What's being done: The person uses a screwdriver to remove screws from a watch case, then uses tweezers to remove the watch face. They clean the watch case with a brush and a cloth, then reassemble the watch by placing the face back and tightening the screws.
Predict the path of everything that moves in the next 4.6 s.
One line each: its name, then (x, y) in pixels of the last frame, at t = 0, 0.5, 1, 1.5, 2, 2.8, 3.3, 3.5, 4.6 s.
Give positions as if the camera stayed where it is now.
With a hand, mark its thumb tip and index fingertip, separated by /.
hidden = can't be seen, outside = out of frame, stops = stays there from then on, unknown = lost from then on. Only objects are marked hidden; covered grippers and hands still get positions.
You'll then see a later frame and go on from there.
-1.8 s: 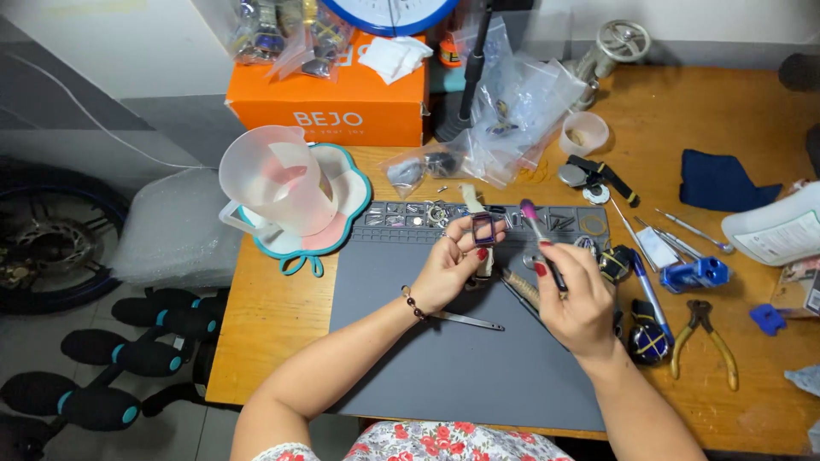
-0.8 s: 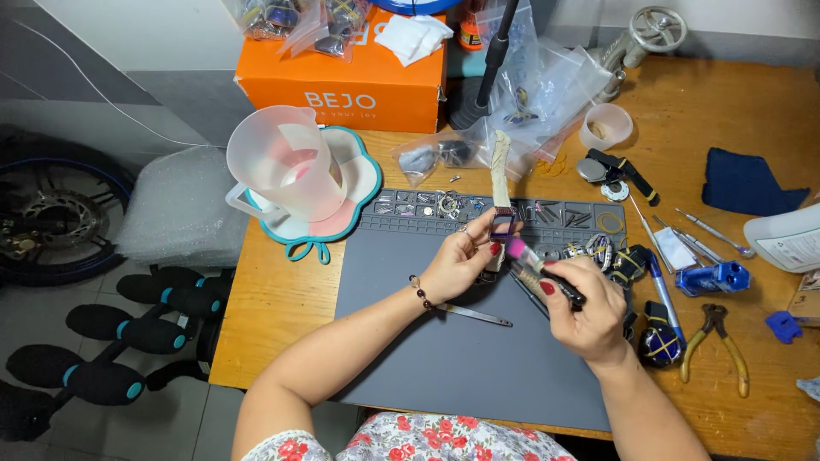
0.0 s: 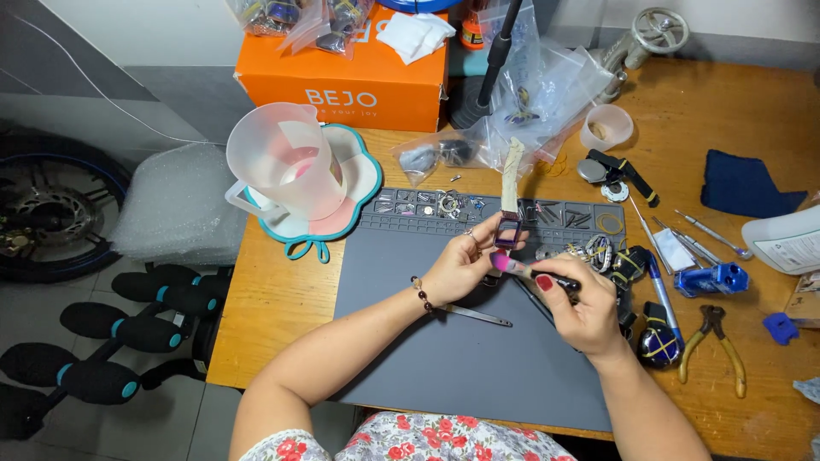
watch case with beige strap: (509, 232) (509, 237) (507, 235) (501, 226) (494, 216) (509, 229) (509, 228) (501, 228) (530, 252)
pink-bristled brush with black handle: (533, 273) (542, 250) (541, 260) (537, 270) (543, 248) (554, 251) (553, 251) (574, 247) (605, 216)
left hand: (503, 255)/(509, 212) (506, 255)/(512, 213) (496, 255)/(501, 216) (495, 255)/(501, 205) (486, 251)/(494, 197) (493, 261)/(506, 205) (491, 258)/(505, 210) (483, 248)/(503, 214) (504, 260)/(522, 262)
right hand: (547, 275)/(535, 266) (554, 263)/(543, 242) (554, 270)/(543, 253) (543, 274)/(535, 262) (552, 261)/(538, 243) (557, 268)/(553, 247) (561, 259)/(553, 243) (579, 257)/(578, 241) (598, 246)/(599, 209)

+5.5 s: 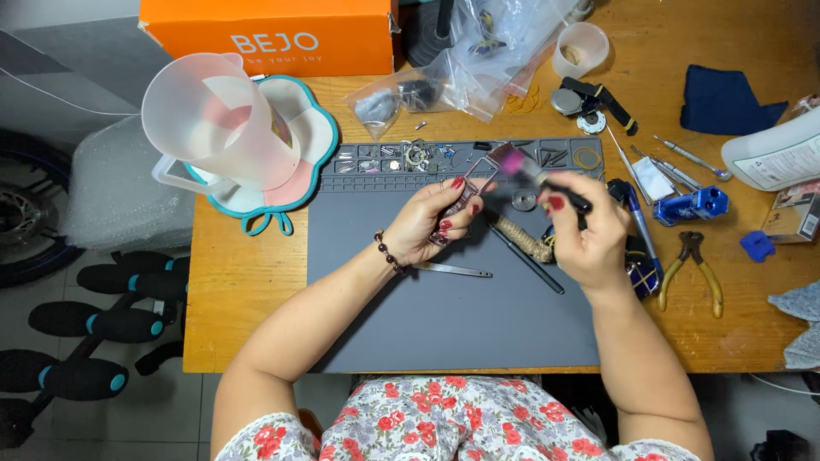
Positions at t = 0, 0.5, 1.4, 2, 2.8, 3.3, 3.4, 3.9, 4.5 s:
watch case with beige strap: (479, 177) (363, 161) (412, 218) stops
pink-bristled brush with black handle: (546, 182) (510, 214) (521, 206) (463, 276) (571, 235) (542, 194) (536, 199) (507, 217) (506, 223)
dark blue rectangular watch dial: hidden (448, 224) (448, 224) (448, 224) (445, 222) (441, 189) (441, 191) (450, 207) (453, 205)
left hand: (461, 184)/(487, 184) (383, 198)/(369, 173) (423, 256)/(426, 203) (423, 249)/(425, 194) (441, 241)/(438, 212) (433, 192)/(435, 194) (428, 189)/(431, 187) (435, 209)/(440, 207) (439, 209)/(450, 201)
right hand: (557, 192)/(553, 178) (506, 223)/(504, 203) (523, 217)/(522, 199) (402, 295)/(386, 286) (560, 212)/(554, 200) (553, 192)/(544, 184) (547, 197)/(537, 191) (517, 219)/(512, 212) (514, 226)/(514, 214)

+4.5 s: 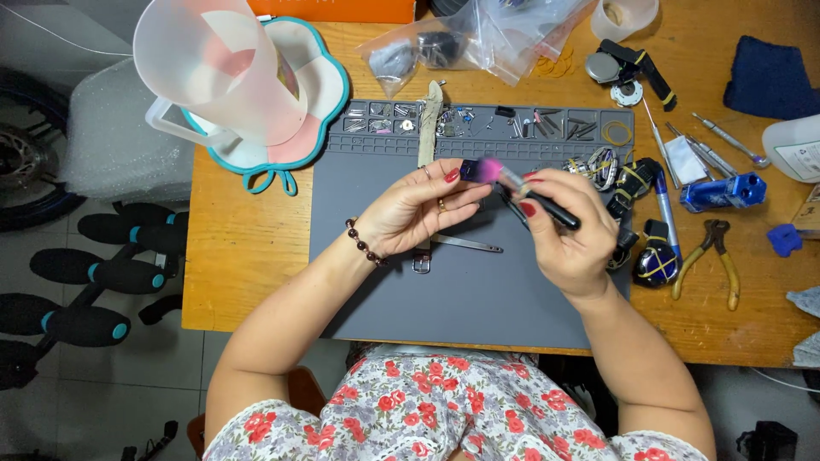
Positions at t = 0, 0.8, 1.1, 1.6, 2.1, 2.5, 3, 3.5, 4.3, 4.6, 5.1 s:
watch case with beige strap: (425, 183) (425, 183) (425, 183) (425, 183) (425, 183) (425, 183) (425, 183) (425, 183) (413, 192) (411, 193) (405, 192)
pink-bristled brush with black handle: (528, 193) (514, 205) (514, 205) (541, 205) (562, 221) (553, 213) (513, 219) (482, 198) (450, 175) stops
dark blue rectangular watch dial: (470, 170) (486, 191) (487, 196) (477, 186) (476, 182) (462, 181) (434, 202) (425, 204) (414, 192) stops
left hand: (454, 174)/(466, 166) (468, 188)/(481, 189) (473, 193)/(493, 189) (459, 189)/(482, 174) (483, 212)/(476, 157) (468, 202)/(470, 149) (433, 219)/(441, 176) (425, 221)/(427, 188) (400, 215)/(404, 166) (404, 212)/(406, 173) (404, 210)/(407, 173)
right hand: (537, 197)/(538, 183) (495, 205)/(500, 198) (497, 211)/(498, 203) (562, 211)/(541, 200) (539, 200)/(531, 189) (520, 197)/(517, 188) (482, 192)/(475, 191) (445, 191)/(444, 190) (432, 177)/(429, 184) (433, 181)/(429, 184) (433, 174)/(428, 170)

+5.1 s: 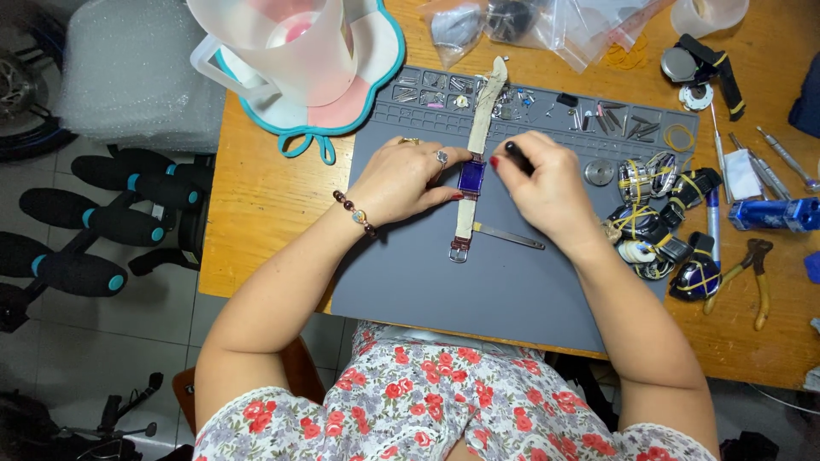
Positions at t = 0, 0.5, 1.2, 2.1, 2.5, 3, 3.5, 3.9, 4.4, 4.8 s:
watch case with beige strap: (471, 177) (485, 178) (499, 173) stops
pink-bristled brush with black handle: (521, 160) (546, 192) (610, 194) (610, 177) (581, 200) (608, 211) (626, 191) (601, 197) (591, 207) (581, 204)
dark blue rectangular watch dial: (471, 177) (481, 179) hidden hidden hidden hidden (488, 183) stops
small round watch movement: hidden (521, 188) (532, 183) (526, 189) (538, 193) (514, 172) (491, 143) (518, 168) (536, 178) (531, 187)
left hand: (461, 194)/(467, 154) (474, 199)/(482, 159) (526, 193)/(531, 183) (517, 199)/(525, 186) (522, 192)/(536, 178) (510, 181)/(511, 154) (492, 147)/(495, 119) (510, 174)/(514, 158) (525, 191)/(542, 188) (519, 186)/(529, 179)
right hand: (498, 159)/(495, 154) (526, 199)/(526, 181) (597, 156)/(578, 174) (595, 169)/(587, 171) (558, 194)/(556, 189) (585, 212)/(581, 209) (616, 161)/(602, 155) (555, 180)/(553, 172) (549, 184)/(547, 179) (547, 182)/(537, 195)

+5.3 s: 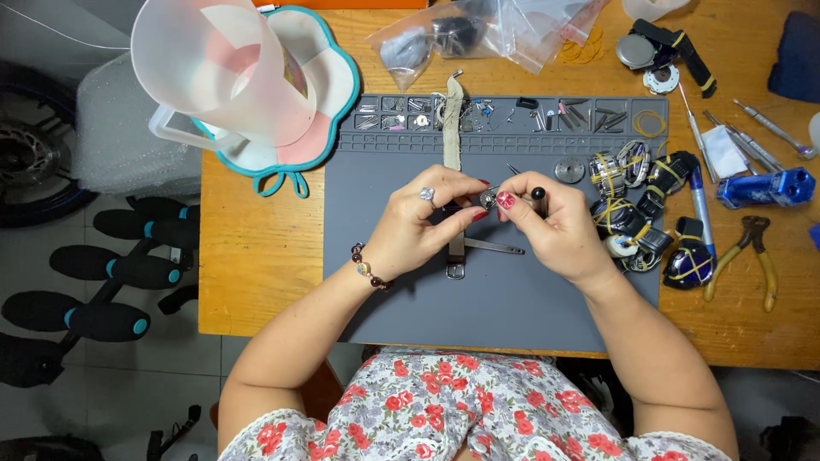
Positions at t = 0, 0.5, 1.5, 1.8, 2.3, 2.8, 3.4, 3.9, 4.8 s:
pink-bristled brush with black handle: (539, 201) (575, 176) (576, 177) (573, 178) (551, 183) (542, 188) (540, 187) (541, 186) (529, 193)
small round watch movement: (488, 199) (452, 190) stops
left hand: (478, 206)/(485, 183) (448, 196)/(451, 177) (451, 199)/(453, 187) (452, 201)/(451, 189) (448, 202)/(448, 187) (451, 202)/(450, 187) (450, 203)/(450, 186) (447, 202)/(448, 187) (442, 199)/(442, 184)
right hand: (503, 191)/(495, 201) (539, 162)/(530, 170) (542, 161)/(536, 168) (540, 164)/(535, 168) (524, 177)/(521, 178) (524, 184)/(519, 174) (520, 186)/(516, 175) (519, 184)/(516, 175) (510, 189)/(504, 180)

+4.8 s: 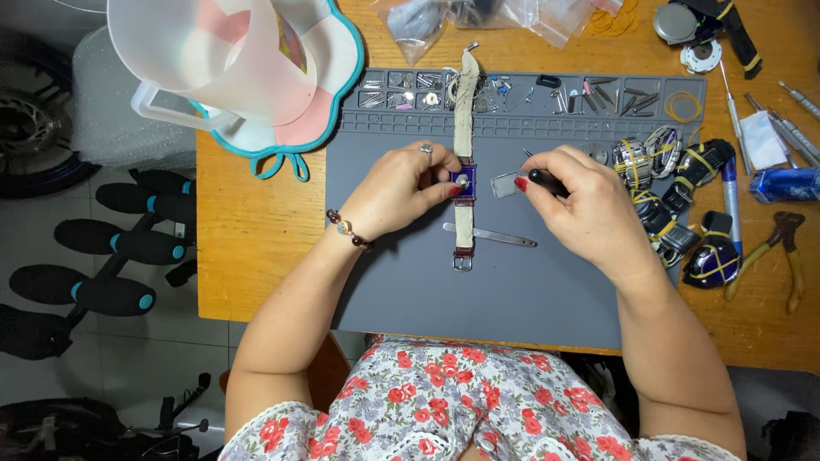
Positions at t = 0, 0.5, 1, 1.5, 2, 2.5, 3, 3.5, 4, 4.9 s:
pink-bristled brush with black handle: (550, 183) (550, 185) (557, 181) (527, 191) (519, 187) (524, 209) stops
rectangular metal watch case back: (505, 184) (505, 184) (505, 184) (502, 185) (477, 174) (450, 162) (756, 145) (715, 61) (597, 68) (497, 73)
light blue cleaning cloth: hidden hidden hidden hidden outside outside hidden hidden (767, 132) (541, 229)
left hand: (454, 188)/(455, 172) (454, 185)/(445, 186) (453, 181)/(443, 187) (456, 159)/(450, 164) (472, 191)/(473, 183) (451, 168)/(451, 153) (791, 248)/(788, 172) (706, 107)/(709, 86) outside (505, 108)/(492, 71)
right hand: (530, 180)/(525, 170) (533, 182)/(524, 170) (547, 180)/(542, 160) (517, 199)/(517, 176) (525, 203)/(532, 187) outside unknown

